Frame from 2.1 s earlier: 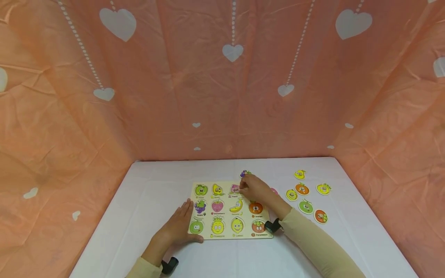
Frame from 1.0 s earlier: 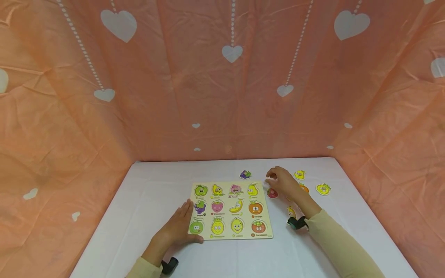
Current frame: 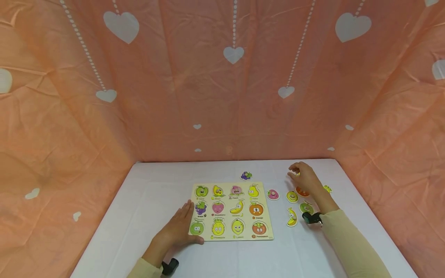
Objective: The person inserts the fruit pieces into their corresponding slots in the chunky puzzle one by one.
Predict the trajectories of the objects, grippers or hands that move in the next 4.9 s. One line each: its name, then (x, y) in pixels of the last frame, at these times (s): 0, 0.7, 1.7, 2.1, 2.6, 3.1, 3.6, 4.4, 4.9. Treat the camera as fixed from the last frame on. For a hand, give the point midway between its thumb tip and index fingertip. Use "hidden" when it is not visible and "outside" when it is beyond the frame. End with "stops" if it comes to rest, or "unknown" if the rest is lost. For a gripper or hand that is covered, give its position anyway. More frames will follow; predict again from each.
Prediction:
yellow pear puzzle piece: (301, 176) (300, 176) (300, 176) (299, 176) (295, 176) (289, 175) (283, 177) (273, 180) (267, 183)
right hand: (286, 173) (298, 174) (299, 177) (298, 177) (294, 176) (288, 175) (282, 176) (272, 180) (265, 183)

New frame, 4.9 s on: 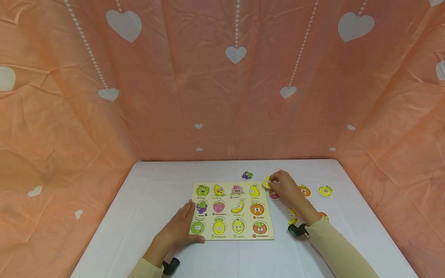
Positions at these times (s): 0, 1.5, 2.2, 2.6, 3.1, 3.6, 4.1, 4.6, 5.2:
yellow pear puzzle piece: (268, 183) (255, 189) stops
right hand: (266, 183) (252, 190) (252, 191) (252, 191) (252, 192) (252, 189) (249, 179) (246, 176) (245, 175)

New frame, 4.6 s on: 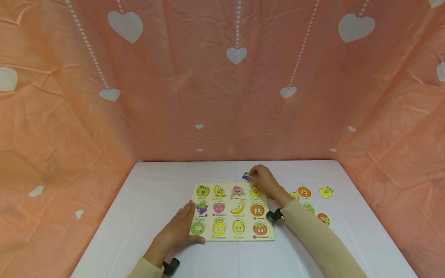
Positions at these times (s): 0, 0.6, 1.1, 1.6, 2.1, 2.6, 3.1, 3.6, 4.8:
purple grape puzzle piece: (247, 176) (247, 176) (247, 176) (246, 176) (243, 176) (239, 178) (233, 183) (226, 189) (212, 199)
right hand: (247, 176) (245, 176) (245, 176) (245, 176) (242, 176) (237, 178) (231, 184) (225, 189) (210, 199)

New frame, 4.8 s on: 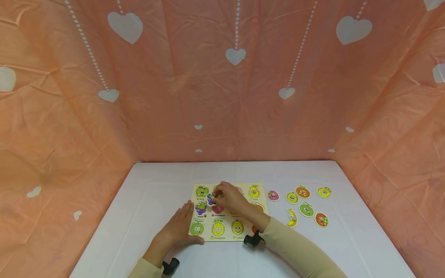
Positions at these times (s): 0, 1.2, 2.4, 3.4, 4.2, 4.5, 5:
purple grape puzzle piece: (211, 199) (201, 208) stops
right hand: (209, 199) (199, 207) (198, 208) (199, 208) (208, 202) (212, 200) (222, 198)

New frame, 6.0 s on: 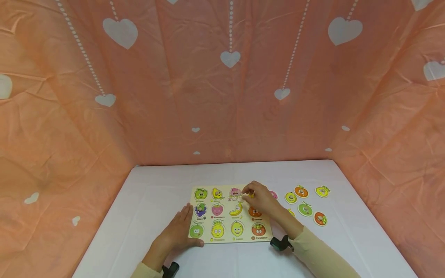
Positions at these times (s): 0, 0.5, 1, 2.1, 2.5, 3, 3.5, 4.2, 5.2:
pink strawberry puzzle piece: (274, 195) (274, 195) (274, 195) (274, 195) (271, 196) (271, 196) (270, 194) (267, 192) (251, 194)
right hand: (240, 197) (251, 195) (262, 192) (269, 196) (269, 196) (269, 196) (268, 193) (264, 191) (249, 194)

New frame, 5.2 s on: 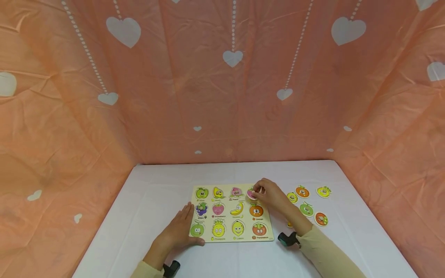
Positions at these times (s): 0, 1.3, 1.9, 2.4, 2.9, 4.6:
pink strawberry puzzle piece: (252, 194) (232, 201) (226, 204) (221, 207) stops
right hand: (250, 194) (230, 202) (224, 205) (219, 207) (216, 209) (216, 210)

